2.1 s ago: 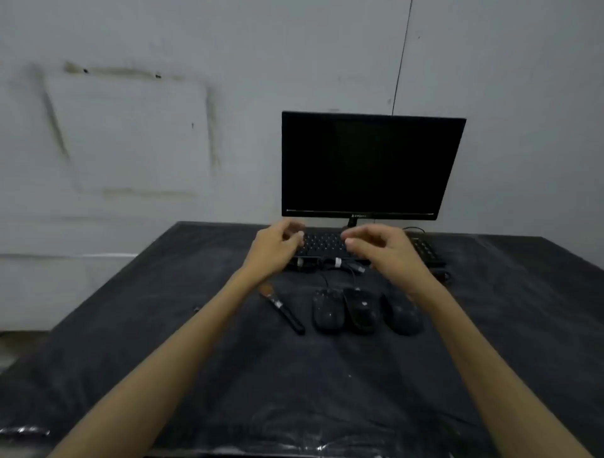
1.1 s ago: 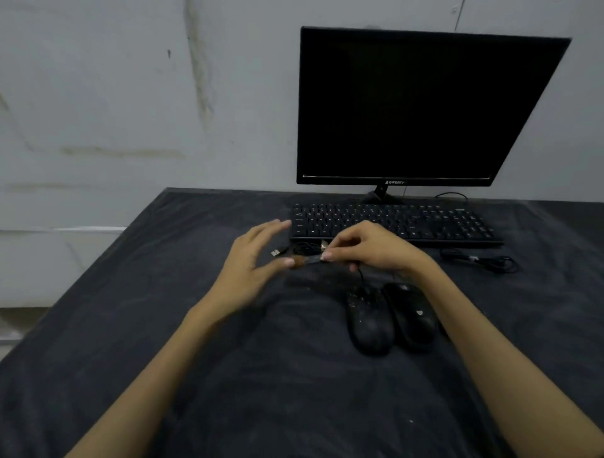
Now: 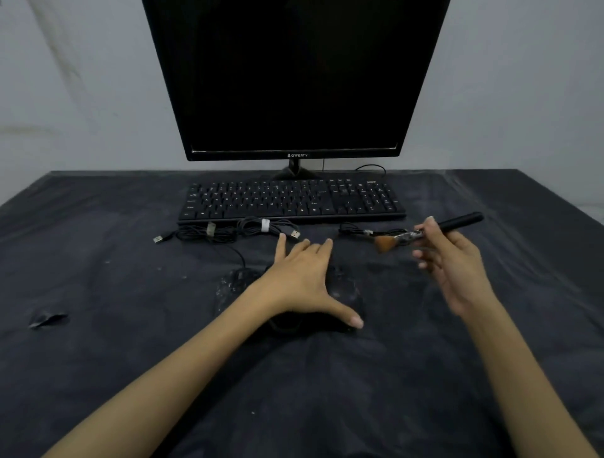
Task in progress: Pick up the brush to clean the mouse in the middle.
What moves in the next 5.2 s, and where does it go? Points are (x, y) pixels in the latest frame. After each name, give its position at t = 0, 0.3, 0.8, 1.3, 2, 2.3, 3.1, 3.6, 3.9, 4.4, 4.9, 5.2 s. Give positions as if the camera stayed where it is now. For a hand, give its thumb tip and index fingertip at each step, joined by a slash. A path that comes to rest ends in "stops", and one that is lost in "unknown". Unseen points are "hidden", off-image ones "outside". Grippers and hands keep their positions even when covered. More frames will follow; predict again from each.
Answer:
black-handled brush with orange bristles: (429, 230) (411, 236) (411, 248) (396, 253) (373, 264) (373, 269) (370, 289) (364, 267) (360, 263) (353, 262) (379, 279) (365, 290)
matte black wired mouse: (346, 296) (341, 297) (308, 307) (304, 313) stops
left hand: (359, 323)/(329, 238) (361, 332)/(335, 237) (327, 346)/(308, 242) (313, 353)/(297, 252) (312, 356)/(294, 240) stops
right hand: (428, 216)/(415, 225) (407, 225)/(395, 229) (399, 235)/(393, 240) (378, 247)/(375, 247) (350, 263)/(357, 263) (346, 272)/(352, 270) (350, 296)/(353, 292) (341, 272)/(347, 267) (339, 270)/(345, 264) (333, 269)/(336, 261) (358, 284)/(360, 281) (344, 298)/(347, 294)

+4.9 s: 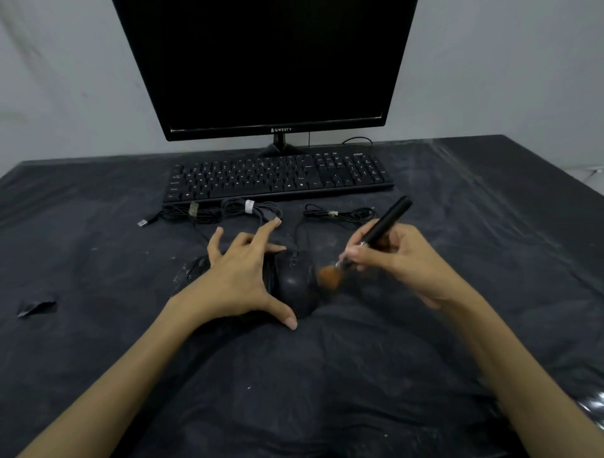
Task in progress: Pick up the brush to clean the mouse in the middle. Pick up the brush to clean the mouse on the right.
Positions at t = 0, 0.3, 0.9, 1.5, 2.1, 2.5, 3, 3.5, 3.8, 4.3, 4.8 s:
black-handled brush with orange bristles: (365, 242) (353, 255) (368, 231) (369, 220) (302, 196) (239, 190) (275, 213) (282, 204) (290, 204) (282, 238) (276, 231)
matte black wired mouse: (296, 283) (297, 283) (296, 284) (306, 289) (310, 285) (310, 283) (321, 268) stops
left hand: (303, 326)/(283, 213) (303, 325)/(282, 214) (304, 326)/(279, 213) (319, 332)/(289, 205) (301, 237)/(305, 197) (264, 211)/(262, 201) (294, 229)/(285, 222) (307, 226)/(300, 217) (316, 226)/(310, 216) (308, 271)/(310, 246) (298, 253)/(295, 240)
right hand: (346, 251)/(349, 248) (333, 266)/(336, 263) (345, 238)/(346, 236) (349, 222)/(352, 219) (284, 209)/(296, 198) (291, 276)/(340, 239) (313, 287)/(351, 223) (311, 285)/(349, 223) (313, 285)/(347, 225) stops

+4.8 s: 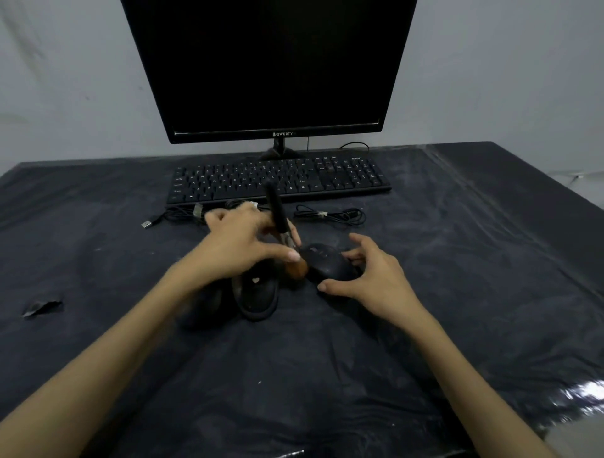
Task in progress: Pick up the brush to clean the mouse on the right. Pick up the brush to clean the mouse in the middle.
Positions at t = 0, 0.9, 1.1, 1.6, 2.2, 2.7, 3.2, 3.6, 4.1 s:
black-handled brush with orange bristles: (284, 230) (259, 213) (282, 206) (275, 216) (281, 213) (253, 210) (296, 216) (370, 235) (382, 245)
left hand: (305, 251)/(303, 239) (291, 223)/(283, 216) (310, 212)/(302, 208) (307, 223)/(297, 216) (310, 225)/(302, 216) (282, 216)/(272, 212) (315, 233)/(313, 217) (371, 255)/(365, 176) (324, 278)/(339, 230)
right hand: (317, 286)/(349, 228) (327, 254)/(348, 238) (332, 247)/(348, 238) (336, 245)/(341, 241) (335, 245)/(337, 241) (333, 247)/(349, 232) (324, 250)/(325, 226) (358, 229)/(355, 241) (363, 242)/(367, 251)

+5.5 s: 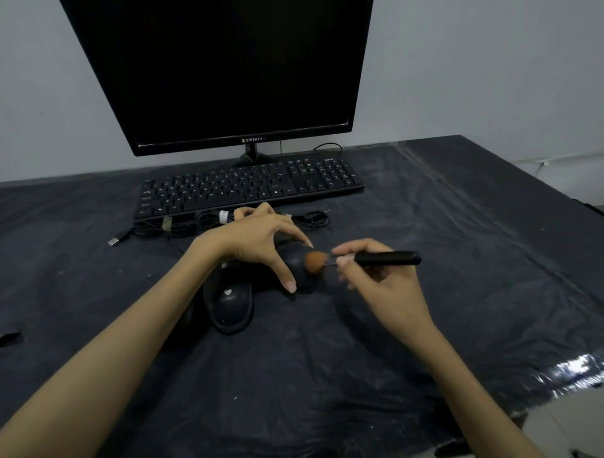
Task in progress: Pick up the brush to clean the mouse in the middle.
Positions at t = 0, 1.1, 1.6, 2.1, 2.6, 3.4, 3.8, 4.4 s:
black-handled brush with orange bristles: (361, 259) (349, 272) (368, 262) (360, 260) (344, 272) (355, 230) (324, 222) (363, 238)
matte black wired mouse: (300, 265) (290, 261) (287, 263) (288, 266) (288, 268) (290, 278) stops
left hand: (300, 290)/(315, 246) (292, 280)/(308, 238) (285, 288)/(303, 243) (289, 290)/(307, 246) (288, 295)/(306, 250) (312, 303)/(273, 221) (308, 301)/(272, 222) (296, 307)/(279, 220)
right hand: (339, 259)/(335, 257) (331, 271)/(325, 264) (349, 261)/(344, 256) (342, 260)/(336, 252) (326, 275)/(322, 271) (331, 231)/(333, 234) (296, 238)/(301, 238) (329, 262)/(329, 255)

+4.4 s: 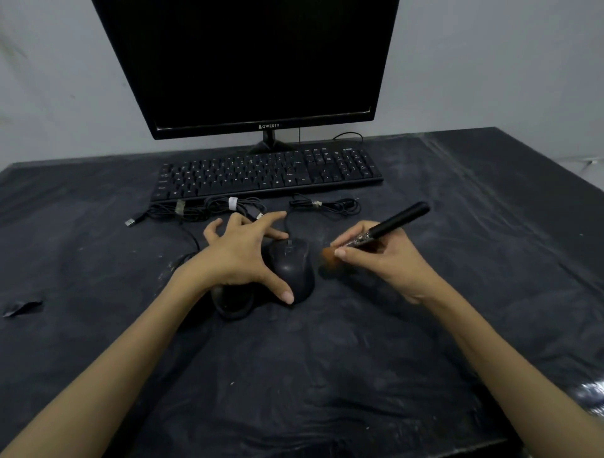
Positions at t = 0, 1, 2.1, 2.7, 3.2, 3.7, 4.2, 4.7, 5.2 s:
black-handled brush with orange bristles: (374, 232) (339, 248) (343, 269) (338, 254) (341, 226) (367, 201) (345, 211) (357, 282) (369, 250)
left hand: (299, 299)/(289, 209) (295, 300)/(285, 211) (295, 300)/(285, 212) (295, 300)/(286, 211) (294, 304)/(292, 205) (293, 312)/(291, 205) (292, 311)/(291, 205) (294, 301)/(290, 216) (292, 300)/(291, 216)
right hand: (336, 255)/(337, 248) (310, 264)/(306, 255) (314, 283)/(309, 276) (312, 265)/(308, 259) (314, 239)/(316, 234) (330, 207)/(335, 205) (320, 218)/(323, 216) (322, 303)/(320, 293) (330, 265)/(329, 254)

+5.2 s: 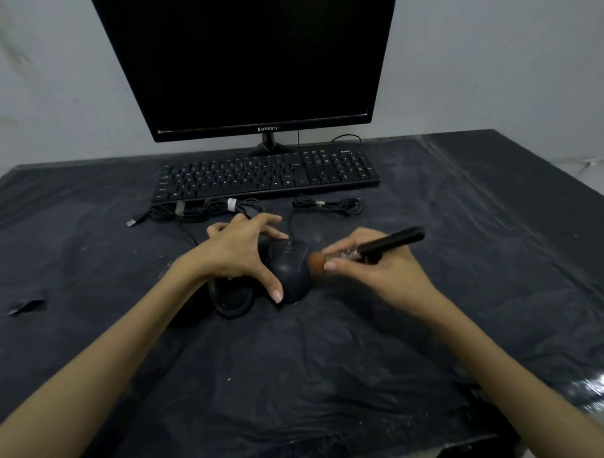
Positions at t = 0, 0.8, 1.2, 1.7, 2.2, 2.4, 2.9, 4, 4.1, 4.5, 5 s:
black-handled brush with orange bristles: (363, 250) (390, 266) (389, 236) (340, 234) (356, 212) (331, 222) (363, 237) (370, 235) (359, 252) (387, 227) (363, 233)
matte black wired mouse: (289, 270) (289, 270) (290, 269) (274, 260) (273, 260) (272, 260) (270, 259) (286, 264) (292, 266) (287, 252) (283, 242)
left hand: (288, 298)/(288, 217) (288, 302)/(294, 218) (291, 306)/(305, 233) (282, 307)/(290, 220) (278, 307)/(287, 222) (279, 306)/(288, 220) (277, 304)/(287, 221) (289, 316)/(307, 225) (296, 321)/(315, 229) (311, 287)/(292, 194) (306, 271)/(270, 191)
right hand: (325, 264)/(324, 254) (347, 278)/(348, 269) (351, 246)/(355, 235) (306, 243)/(308, 234) (321, 215)/(325, 208) (299, 229)/(302, 220) (323, 248)/(325, 244) (333, 242)/(335, 240) (321, 261)/(321, 255) (349, 227)/(349, 224) (321, 239)/(323, 236)

